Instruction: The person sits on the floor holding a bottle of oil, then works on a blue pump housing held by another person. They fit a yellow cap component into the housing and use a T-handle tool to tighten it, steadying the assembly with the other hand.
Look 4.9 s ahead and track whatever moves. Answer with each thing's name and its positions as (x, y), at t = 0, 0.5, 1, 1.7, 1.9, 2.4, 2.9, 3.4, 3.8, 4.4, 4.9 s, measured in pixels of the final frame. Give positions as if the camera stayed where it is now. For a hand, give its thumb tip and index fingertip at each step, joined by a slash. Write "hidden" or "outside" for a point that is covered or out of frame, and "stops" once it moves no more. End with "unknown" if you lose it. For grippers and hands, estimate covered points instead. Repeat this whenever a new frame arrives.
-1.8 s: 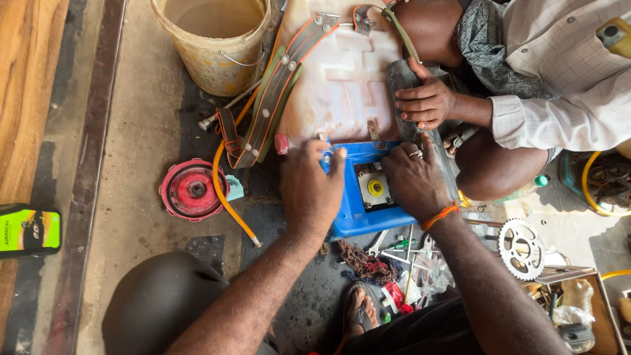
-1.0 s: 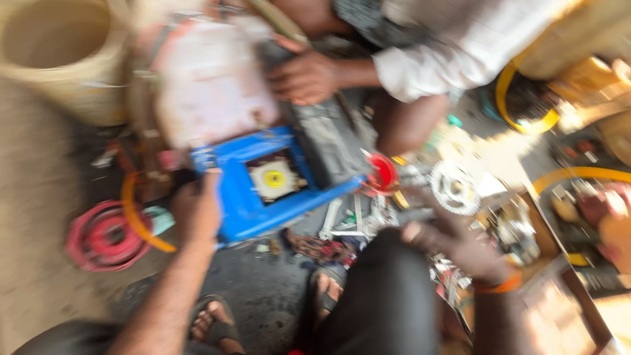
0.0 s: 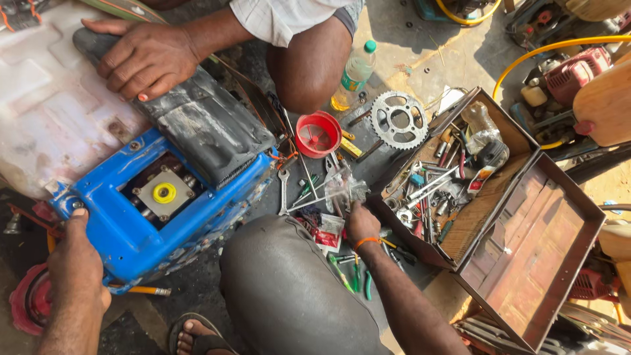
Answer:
metal T-handle socket wrench: (305, 170) (303, 169) (357, 175) (251, 74) (115, 103) (115, 90) (38, 78) (37, 78) (106, 45) (100, 71) (222, 9)
left hand: (79, 210)/(91, 222) (82, 205)/(91, 210) (97, 192)/(118, 214) (108, 180)/(134, 200) (110, 178)/(136, 197) (109, 179)/(136, 197) (117, 180)/(140, 196) (116, 181)/(140, 196) (117, 180)/(143, 197) (115, 182)/(143, 198) (109, 180)/(143, 203)
right hand: (341, 208)/(351, 193) (306, 201)/(299, 196) (413, 125)/(380, 156) outside/(292, 46) outside/(91, 66) outside/(50, 23) outside outside outside outside outside

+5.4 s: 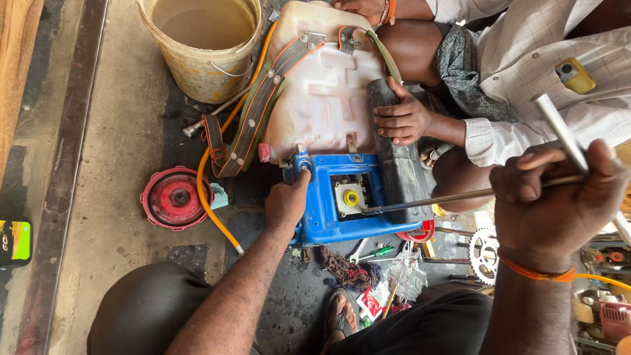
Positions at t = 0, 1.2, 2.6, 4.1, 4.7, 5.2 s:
metal T-handle socket wrench: (483, 192) (481, 184) (468, 201) (410, 208) (442, 200) (414, 202)
right hand: (604, 158)/(529, 179) (578, 155)/(564, 99) (604, 189)/(541, 206) (399, 102)/(374, 100) (483, 176)/(487, 137) (447, 188)/(408, 123)

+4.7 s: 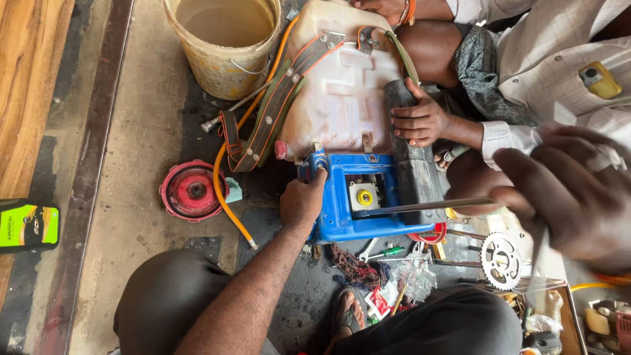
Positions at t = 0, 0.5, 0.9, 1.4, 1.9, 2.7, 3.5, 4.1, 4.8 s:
metal T-handle socket wrench: (458, 203) (432, 205) (453, 198) (430, 212) (453, 227) (469, 163) (449, 139) (447, 151) (513, 173)
right hand: (502, 181)/(508, 143) (467, 192)/(429, 127) (497, 182)/(467, 150) (450, 157)/(413, 130) (383, 101)/(391, 94) (614, 140)/(506, 153) (551, 84)/(488, 80) (498, 93)/(491, 115) outside/(606, 155)

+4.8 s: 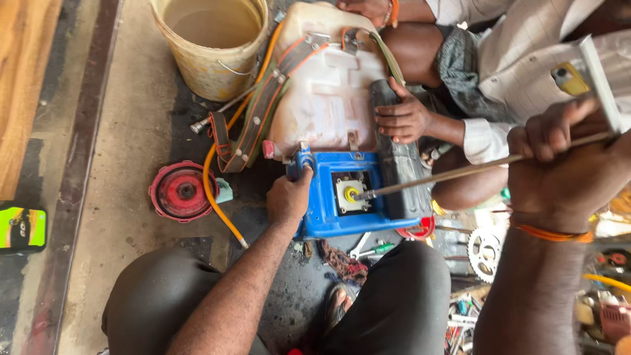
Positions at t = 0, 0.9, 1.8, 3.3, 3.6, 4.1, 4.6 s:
metal T-handle socket wrench: (488, 165) (467, 192) (473, 183) (454, 158) (460, 149) (449, 141) (452, 146)
right hand: outside/(571, 145) (514, 188)/(515, 170) (622, 164)/(531, 160) (571, 117)/(494, 140) (561, 103)/(487, 113) (460, 84)/(432, 94) (481, 108)/(495, 94)

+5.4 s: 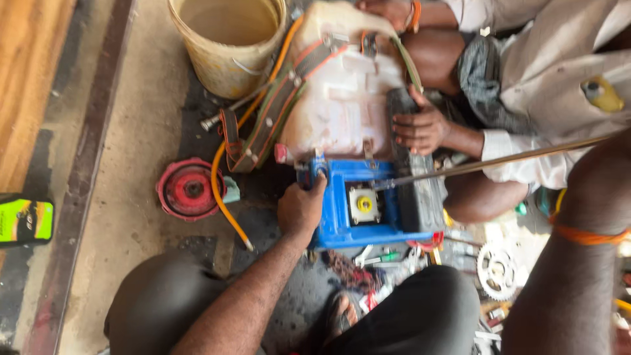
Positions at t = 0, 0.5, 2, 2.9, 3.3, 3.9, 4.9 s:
metal T-handle socket wrench: (513, 158) (496, 168) (486, 169) (500, 219) (495, 222) (499, 214) (467, 214)
right hand: (590, 98)/(562, 127) outside/(554, 170) (623, 133)/(544, 130) (627, 218)/(561, 191) (561, 199)/(562, 193) outside/(553, 191) (585, 209)/(532, 198)

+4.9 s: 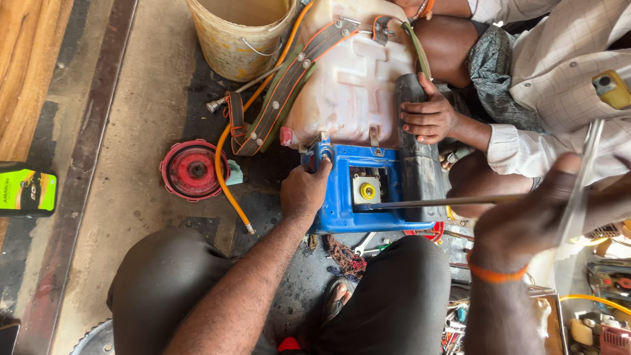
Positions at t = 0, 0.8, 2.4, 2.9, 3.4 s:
metal T-handle socket wrench: (473, 200) (468, 202) (463, 167) hidden hidden
left hand: (330, 162)/(316, 177) (329, 160)/(315, 175) (331, 153)/(315, 170) (332, 144)/(313, 166) (339, 130)/(310, 136)
right hand: (596, 196)/(540, 186) (613, 162)/(554, 182) (398, 62)/(374, 105) unknown

